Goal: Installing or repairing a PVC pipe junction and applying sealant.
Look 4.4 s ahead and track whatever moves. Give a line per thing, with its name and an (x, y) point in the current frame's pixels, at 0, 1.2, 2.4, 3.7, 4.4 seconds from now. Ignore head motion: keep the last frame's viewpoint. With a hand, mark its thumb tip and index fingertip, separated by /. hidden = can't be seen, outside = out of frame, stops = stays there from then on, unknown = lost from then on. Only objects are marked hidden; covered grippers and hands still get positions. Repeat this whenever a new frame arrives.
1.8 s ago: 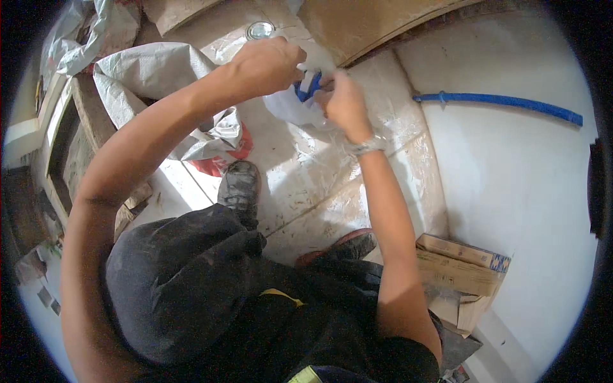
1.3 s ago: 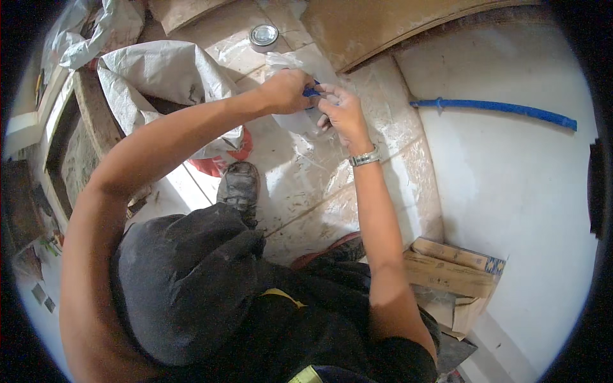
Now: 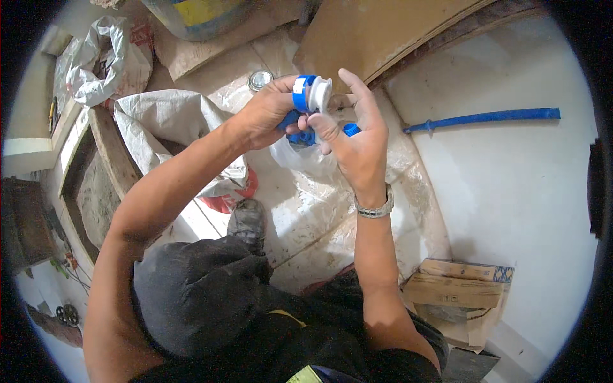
white thread seal tape spool: (320, 95) (379, 109) (338, 123) (371, 139) (363, 145)
blue tape cover ring: (303, 93) hidden (285, 186) stops
blue threaded PVC fitting: (351, 129) (379, 139) (305, 117) (313, 120) (307, 107)
left hand: (317, 93)/(324, 91) (294, 184)/(296, 176) (336, 148)/(340, 105) (342, 141)/(359, 123) (339, 115)/(335, 105)
right hand: (321, 108)/(336, 80) (399, 109)/(370, 109) (367, 121)/(356, 117) (355, 155)/(387, 120) (357, 161)/(374, 119)

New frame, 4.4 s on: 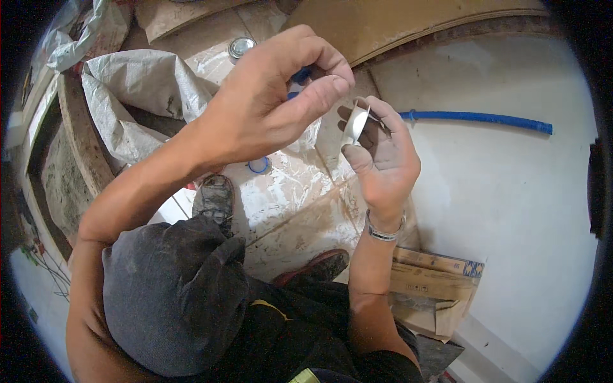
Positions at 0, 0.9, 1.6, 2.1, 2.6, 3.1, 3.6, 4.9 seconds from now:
white thread seal tape spool: (356, 124) (361, 159) (382, 154) (383, 141) (369, 118) (385, 115) (379, 110) (388, 86)
blue threaded PVC fitting: (302, 74) hidden hidden (319, 76) (302, 92) (318, 79) (331, 93) (341, 136)
left hand: (338, 88)/(334, 76) (333, 161)/(377, 158) (344, 149)/(360, 134) (366, 103)/(342, 94) (323, 67)/(319, 79) (323, 88)/(327, 73) (332, 108)/(341, 87) (334, 141)/(338, 129)
right hand: (348, 141)/(371, 99) (394, 139)/(346, 145) (410, 168)/(375, 125) (413, 169)/(375, 140) (398, 119)/(360, 115) (417, 116)/(379, 120) (410, 108)/(369, 110) (402, 103)/(385, 75)

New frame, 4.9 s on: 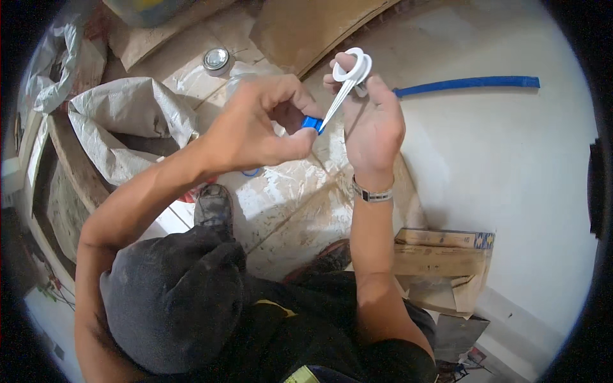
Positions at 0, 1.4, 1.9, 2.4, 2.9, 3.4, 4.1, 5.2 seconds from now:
white thread seal tape spool: (351, 67) (321, 65) (280, 117) (358, 56) (296, 93) (281, 146) (297, 88) (286, 98)
blue threaded PVC fitting: (312, 125) (310, 128) (264, 33) (282, 90) (287, 76) (261, 39) (286, 72) (286, 55)
left hand: (306, 132)/(308, 119) (307, 139)/(304, 119) (266, 40)/(258, 27) (280, 98)/(285, 81) (280, 87)/(286, 68) (257, 45)/(260, 28) (273, 81)/(283, 60) (265, 66)/(270, 49)
right hand: (369, 81)/(347, 57) (327, 67)/(313, 60) (278, 140)/(279, 121) (342, 77)/(344, 46) (297, 105)/(295, 92) (283, 158)/(284, 129) (295, 96)/(294, 86) (284, 108)/(281, 96)

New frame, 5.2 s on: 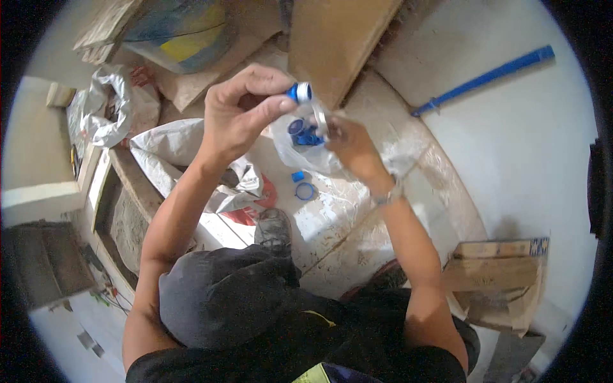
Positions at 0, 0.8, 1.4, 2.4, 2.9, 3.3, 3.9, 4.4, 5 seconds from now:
white thread seal tape spool: (321, 124) (335, 72) (323, 112) (352, 77) (307, 130) (309, 176) (320, 89) (323, 104) (341, 112)
blue threaded PVC fitting: (299, 92) (301, 131) (280, 91) (284, 98) (271, 80) (264, 77) (293, 110) (293, 108) (284, 106)
left hand: (284, 104)/(285, 89) (293, 140)/(294, 127) (276, 99)/(277, 86) (274, 106)/(276, 96) (262, 94)/(259, 81) (257, 83)/(257, 73) (290, 122)/(293, 101) (290, 115)/(294, 100) (290, 110)/(291, 97)
right hand: (321, 134)/(317, 124) (339, 70)/(328, 73) (320, 140)/(310, 122) (344, 111)/(331, 90) (311, 141)/(309, 132) (304, 201)/(299, 178) (319, 96)/(307, 101) (338, 107)/(312, 112) (339, 130)/(324, 115)

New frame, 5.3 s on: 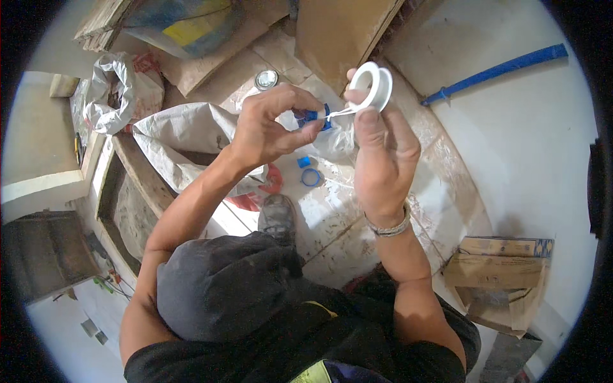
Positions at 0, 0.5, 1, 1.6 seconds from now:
white thread seal tape spool: (370, 88) (351, 88) (321, 117) (325, 122)
blue threaded PVC fitting: (315, 115) (327, 136) (278, 52) (302, 86)
left hand: (317, 124)/(320, 108) (324, 149)/(332, 124) (279, 61)/(274, 40) (303, 93)/(302, 80)
right hand: (370, 107)/(355, 85) (354, 94)/(344, 82) (323, 133)/(328, 122) (322, 141)/(317, 128)

